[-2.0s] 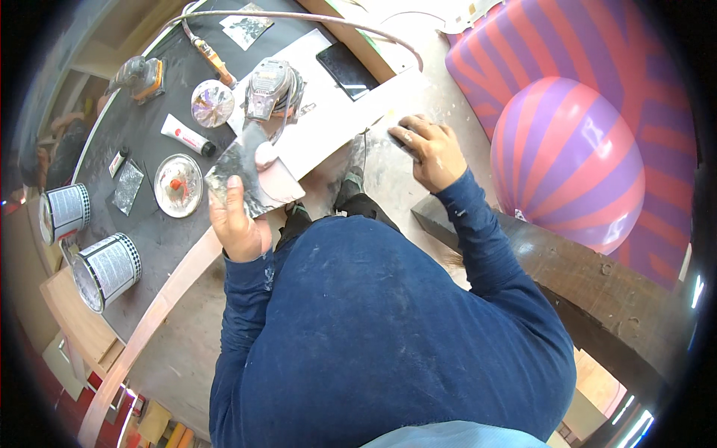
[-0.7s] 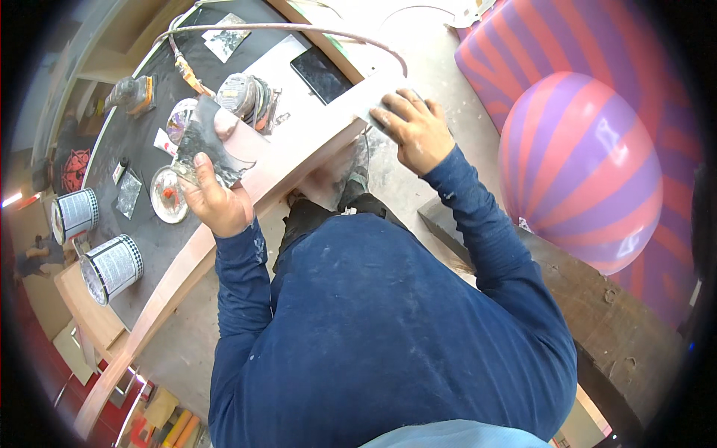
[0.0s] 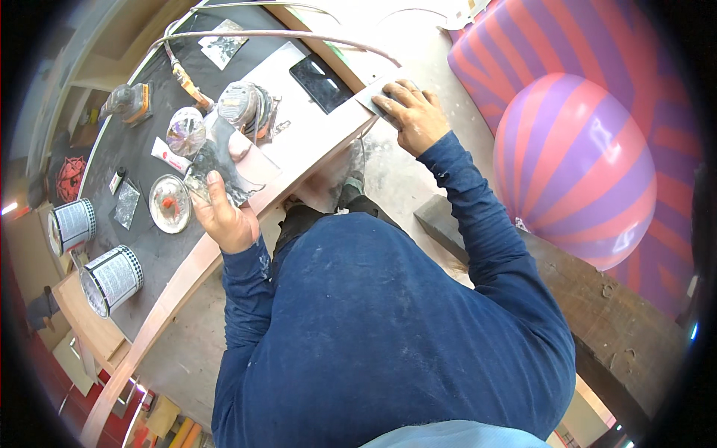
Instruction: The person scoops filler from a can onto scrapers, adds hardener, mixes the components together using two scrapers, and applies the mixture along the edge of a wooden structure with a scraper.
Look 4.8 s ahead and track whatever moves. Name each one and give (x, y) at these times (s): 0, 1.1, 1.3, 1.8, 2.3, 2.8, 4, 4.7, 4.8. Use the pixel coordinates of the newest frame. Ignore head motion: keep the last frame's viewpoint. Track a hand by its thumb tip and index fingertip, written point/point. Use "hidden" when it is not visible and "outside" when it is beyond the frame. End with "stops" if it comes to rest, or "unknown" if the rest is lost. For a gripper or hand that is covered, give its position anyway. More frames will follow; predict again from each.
wide metal scraper with pink filler: (230, 164) (247, 163) (283, 152) (296, 130) (244, 134) (244, 152) (245, 159) stops
small gray metal scraper: (383, 97) (399, 129) (368, 146) (392, 137) (388, 120) (387, 94) (366, 106) (370, 123) (358, 119)
left hand: (211, 174)/(197, 157) (227, 170)/(217, 149) (265, 153)/(270, 131) (274, 137)/(268, 115) (230, 150)/(211, 130) (226, 161)/(216, 144) stops
right hand: (403, 116)/(379, 99) (421, 141)/(400, 125) (388, 161)/(367, 141) (409, 157)/(385, 132) (400, 135)/(382, 119) (403, 109)/(385, 94) (383, 123)/(364, 107) (385, 144)/(364, 126) (374, 136)/(353, 120)

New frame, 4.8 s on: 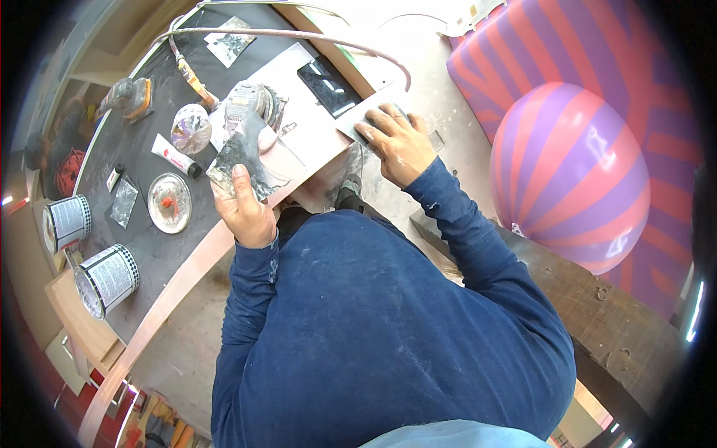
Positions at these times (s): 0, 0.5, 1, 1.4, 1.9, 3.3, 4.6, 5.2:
wide metal scraper with pink filler: (254, 159) (251, 159) (244, 162) (236, 169) (227, 172) (255, 174) (194, 205) (194, 206)
small gray metal scraper: (366, 123) (369, 131) (351, 138) (349, 132) (349, 157) (307, 187) (349, 148) (272, 212)
left hand: (236, 165)/(228, 147) (234, 167)/(226, 149) (225, 169)/(219, 153) (216, 177)/(211, 160) (207, 180)/(203, 164) (234, 174)/(243, 148) (178, 211)/(178, 186) (177, 211)/(180, 190)
right hand: (382, 141)/(362, 124) (381, 150)/(361, 131) (366, 159)/(345, 140) (362, 152)/(341, 133) (366, 176)/(343, 158) (322, 201)/(293, 179) (348, 174)/(347, 141) (296, 235)/(262, 198)

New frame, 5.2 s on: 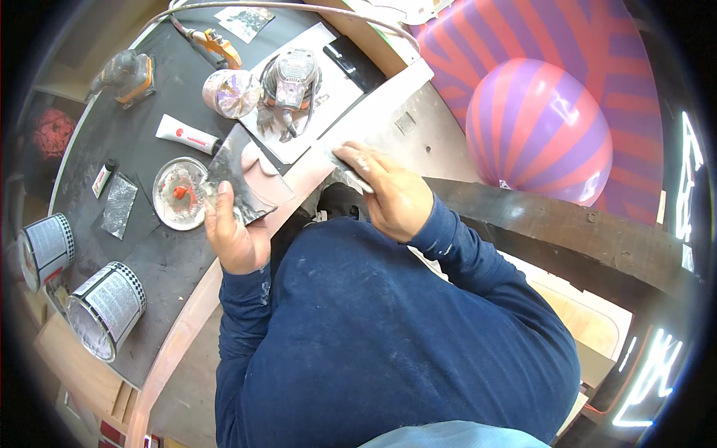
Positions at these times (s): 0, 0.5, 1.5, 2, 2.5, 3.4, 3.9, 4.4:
wide metal scraper with pink filler: (243, 177) (310, 158) (276, 233) (248, 314) (175, 384) (225, 358) (237, 325) (358, 228)
small gray metal scraper: (350, 168) (358, 176) (318, 215) (273, 298) (240, 353) (268, 332) (276, 329) (424, 260)
left hand: (223, 184)/(221, 162) (295, 167)/(300, 141) (262, 258)/(242, 231) (241, 329)/(226, 311) (183, 402)/(171, 390) (225, 371)/(214, 361) (241, 342)/(229, 324) (341, 238)/(338, 216)
right hand: (373, 189)/(341, 153) (370, 203)/(367, 186) (331, 222)/(314, 208) (307, 294)/(267, 307) (262, 355)/(238, 361) (288, 339)/(266, 339) (296, 346)/(269, 347) (425, 295)/(419, 266)

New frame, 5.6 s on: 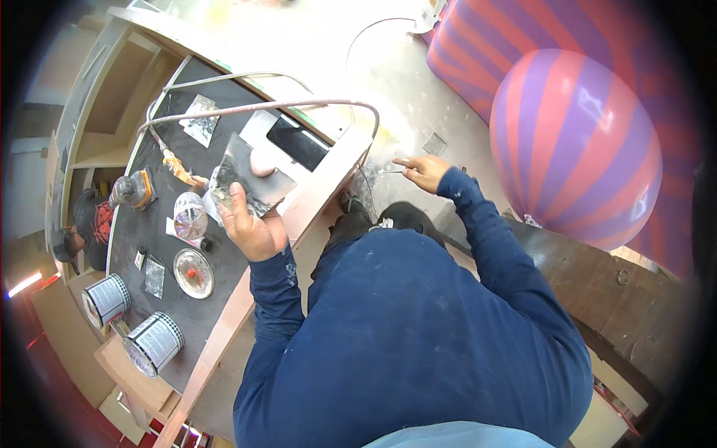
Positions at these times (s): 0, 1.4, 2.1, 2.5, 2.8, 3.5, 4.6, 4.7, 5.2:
wide metal scraper with pink filler: (250, 177) (367, 171) (339, 207) (355, 225) (360, 233) (366, 229) (371, 225) (371, 224) (376, 228)
small gray metal scraper: (397, 168) (394, 118) (376, 128) (365, 133) (365, 142) (365, 136) (379, 159) (383, 164) (385, 163)
left hand: (236, 187)/(227, 169) (364, 181)/(344, 180) (337, 219)/(309, 224) (354, 238)/(331, 240) (358, 245)/(336, 248) (365, 241)/(344, 243) (372, 236)/(349, 239) (372, 234)/(348, 237) (376, 237)/(355, 240)
right hand: (408, 171)/(398, 157) (414, 123)/(393, 117) (391, 133)/(370, 129) (378, 135)/(355, 132) (376, 149)/(357, 136) (378, 140)/(355, 132) (394, 164)/(373, 151) (398, 168)/(377, 156) (398, 168)/(384, 151)

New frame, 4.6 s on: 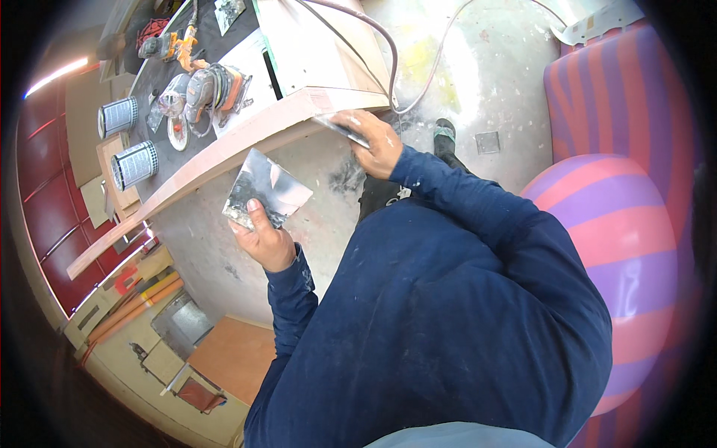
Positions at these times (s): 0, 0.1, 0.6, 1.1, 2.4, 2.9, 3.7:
small gray metal scraper: (341, 129) (342, 135) (334, 139) (341, 125) (355, 122) (346, 102) (360, 113)
right hand: (358, 141)/(336, 119) (361, 147)/(337, 125) (352, 149)/(332, 129) (361, 134)/(335, 109) (365, 134)/(344, 112) (361, 116)/(338, 92) (372, 125)/(353, 101)

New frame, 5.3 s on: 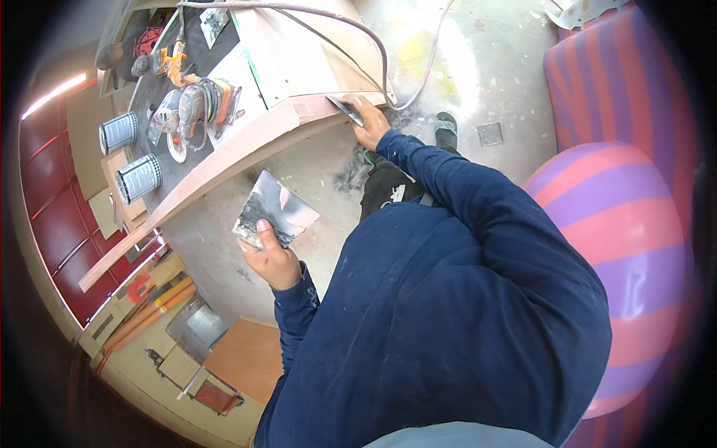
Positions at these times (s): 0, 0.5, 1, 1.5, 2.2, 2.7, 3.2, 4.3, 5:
wide metal scraper with pink filler: (274, 212) (274, 216) (284, 192) (290, 181) (271, 197) (271, 186) (292, 173) (268, 181) (268, 193)
small gray metal scraper: (344, 110) (345, 111) (336, 149) (342, 157) (339, 103) (303, 127) (331, 160) (322, 159) (317, 115)
left hand: (258, 221)/(252, 211) (260, 226)/(255, 215) (266, 204)/(261, 190) (274, 190)/(264, 177) (257, 206)/(250, 193) (253, 200)/(247, 186) (281, 182)/(278, 162) (252, 187)/(247, 175) (253, 204)/(244, 187)
right hand: (356, 122)/(343, 100) (354, 122)/(342, 101) (356, 165)/(328, 143) (370, 175)/(336, 170) (350, 115)/(342, 100) (336, 149)/(296, 119) (361, 184)/(327, 170) (351, 183)/(314, 166) (327, 134)/(312, 117)

